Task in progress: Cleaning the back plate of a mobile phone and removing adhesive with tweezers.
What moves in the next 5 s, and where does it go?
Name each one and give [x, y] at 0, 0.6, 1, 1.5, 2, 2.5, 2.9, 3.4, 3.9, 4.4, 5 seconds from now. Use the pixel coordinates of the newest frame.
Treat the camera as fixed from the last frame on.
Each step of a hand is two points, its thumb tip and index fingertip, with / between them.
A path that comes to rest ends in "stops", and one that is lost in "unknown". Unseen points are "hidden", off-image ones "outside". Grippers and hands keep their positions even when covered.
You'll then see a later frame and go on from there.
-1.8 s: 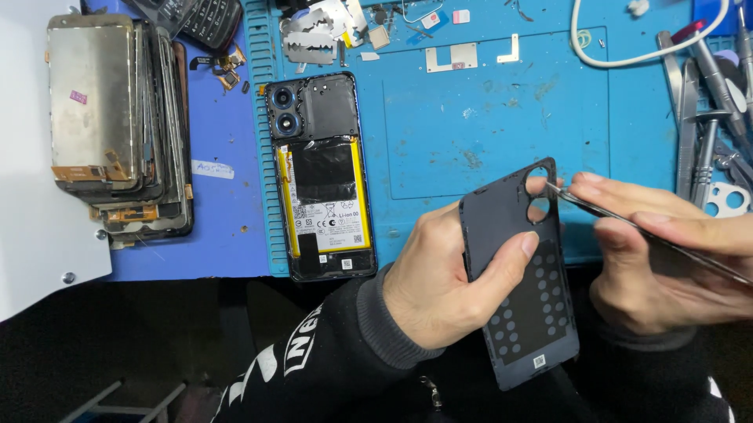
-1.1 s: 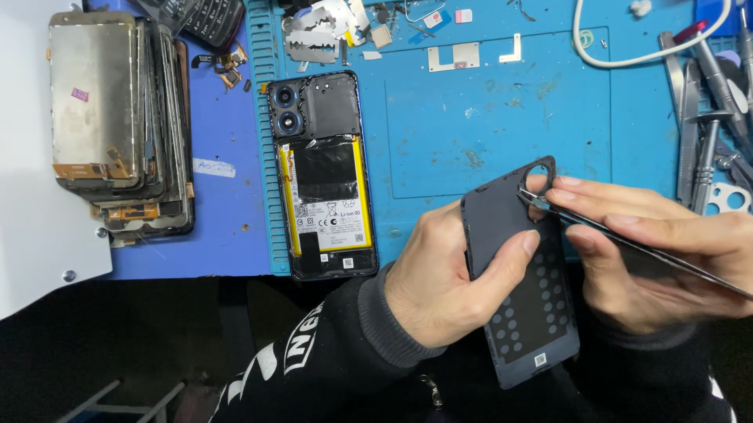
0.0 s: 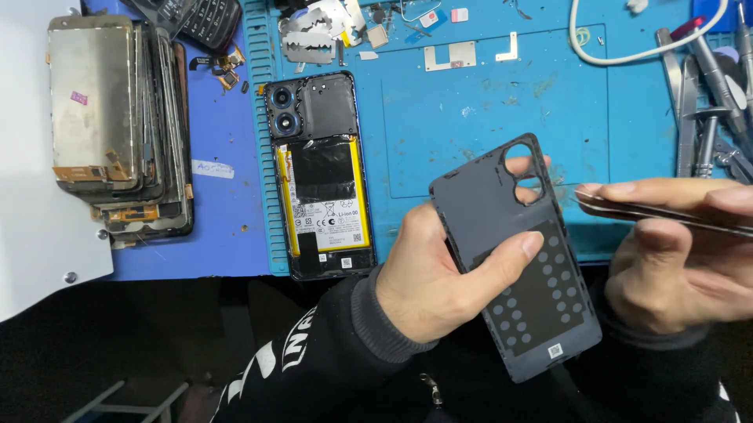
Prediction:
black curved-tip tweezers: [682, 219] [642, 235] [642, 235] [665, 229] [698, 216] [666, 254] [683, 257] [726, 243] [663, 234] [656, 229] [650, 234]
left hand: [529, 243]/[531, 188] [534, 251]/[532, 194] [532, 250]/[533, 200] [535, 250]/[533, 196] [535, 249]/[532, 197] [533, 243]/[527, 197] [531, 251]/[529, 201] [535, 253]/[530, 193] [535, 253]/[540, 200] stops
right hand: [671, 220]/[716, 189] [599, 219]/[598, 209] [597, 214]/[589, 211] [628, 204]/[636, 205] [686, 220]/[695, 196] [609, 213]/[632, 204] [592, 236]/[598, 198] [711, 249]/[696, 226] [645, 212]/[669, 215] [635, 222]/[657, 227] [611, 215]/[640, 219]

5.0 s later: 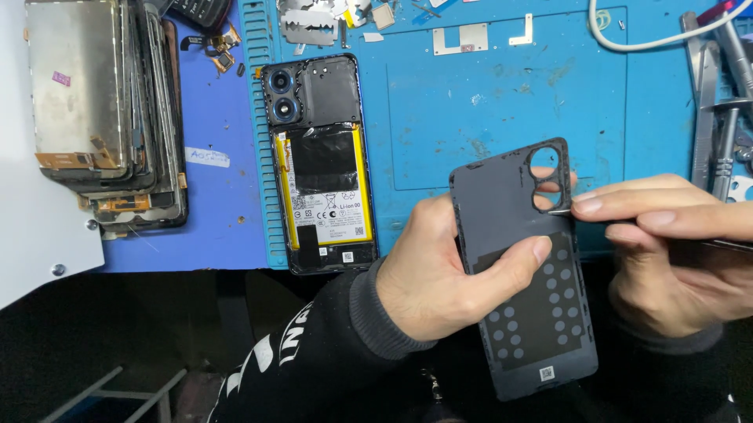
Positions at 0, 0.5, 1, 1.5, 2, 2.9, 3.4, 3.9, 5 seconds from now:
black curved-tip tweezers: [665, 229] [669, 208] [663, 232] [661, 234] [661, 211] [657, 234] [651, 227] [672, 231] [716, 239]
left hand: [542, 250]/[548, 197] [547, 251]/[548, 194] [541, 243]/[539, 179] [540, 244]/[536, 181] [539, 249]/[542, 185] [537, 244]/[537, 181] [537, 247]/[536, 171] [544, 250]/[542, 178] [537, 249]/[532, 176]
right hand: [623, 209]/[655, 213] [636, 198]/[655, 204] [641, 213]/[665, 218] [621, 209]/[652, 220] [622, 196]/[646, 200] [621, 214]/[655, 217] [602, 202]/[618, 216] [653, 213]/[659, 215] [701, 239]/[667, 197]

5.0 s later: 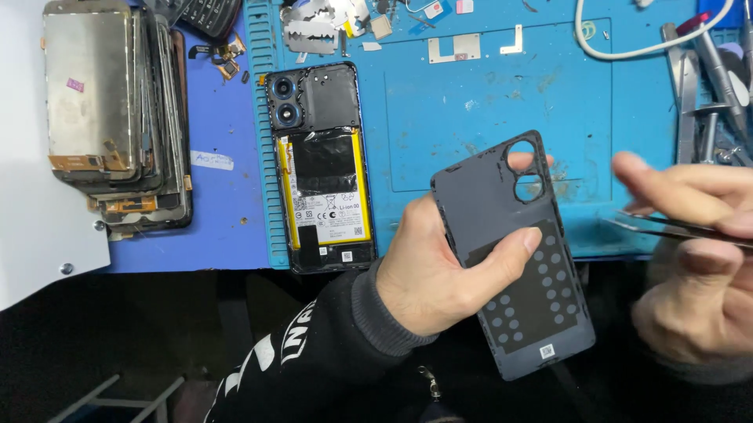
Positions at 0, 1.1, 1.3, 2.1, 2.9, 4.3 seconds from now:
black curved-tip tweezers: [704, 234] [637, 226] [635, 218] [643, 217] [638, 219] [637, 221]
left hand: [534, 244]/[529, 174] [532, 247]/[531, 188] [532, 247]/[530, 185] [534, 249]/[532, 190] stops
right hand: [689, 233]/[658, 195] [604, 216]/[646, 221] [604, 212]/[634, 224] [615, 210]/[634, 220] [612, 206]/[635, 213] [611, 210]/[631, 222]

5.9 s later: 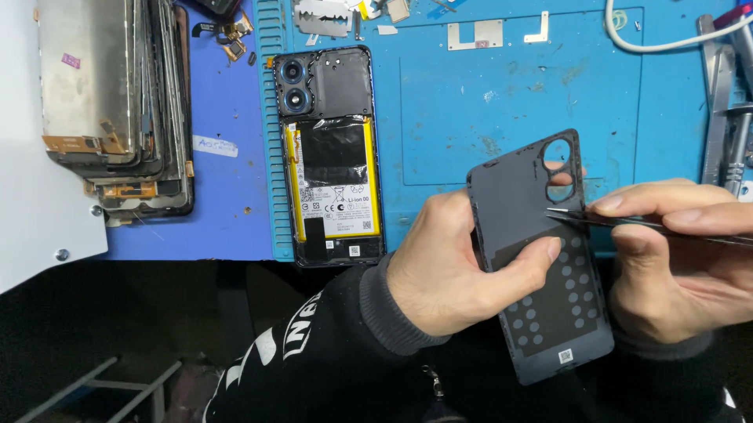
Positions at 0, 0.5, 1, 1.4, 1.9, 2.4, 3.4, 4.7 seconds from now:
dark gray phone back cover: [541, 257] [542, 257] [541, 260] [540, 259] [541, 258] [548, 275] stops
black curved-tip tweezers: [660, 230] [686, 222] [715, 212] [672, 293] [709, 239] [739, 196] [656, 202] [692, 212]
left hand: [555, 254]/[553, 192] [553, 253]/[555, 190] [551, 250]/[553, 189] [546, 246]/[551, 185] [553, 251]/[548, 180] [561, 264]/[565, 185] [565, 265]/[570, 205] [561, 263]/[566, 186]

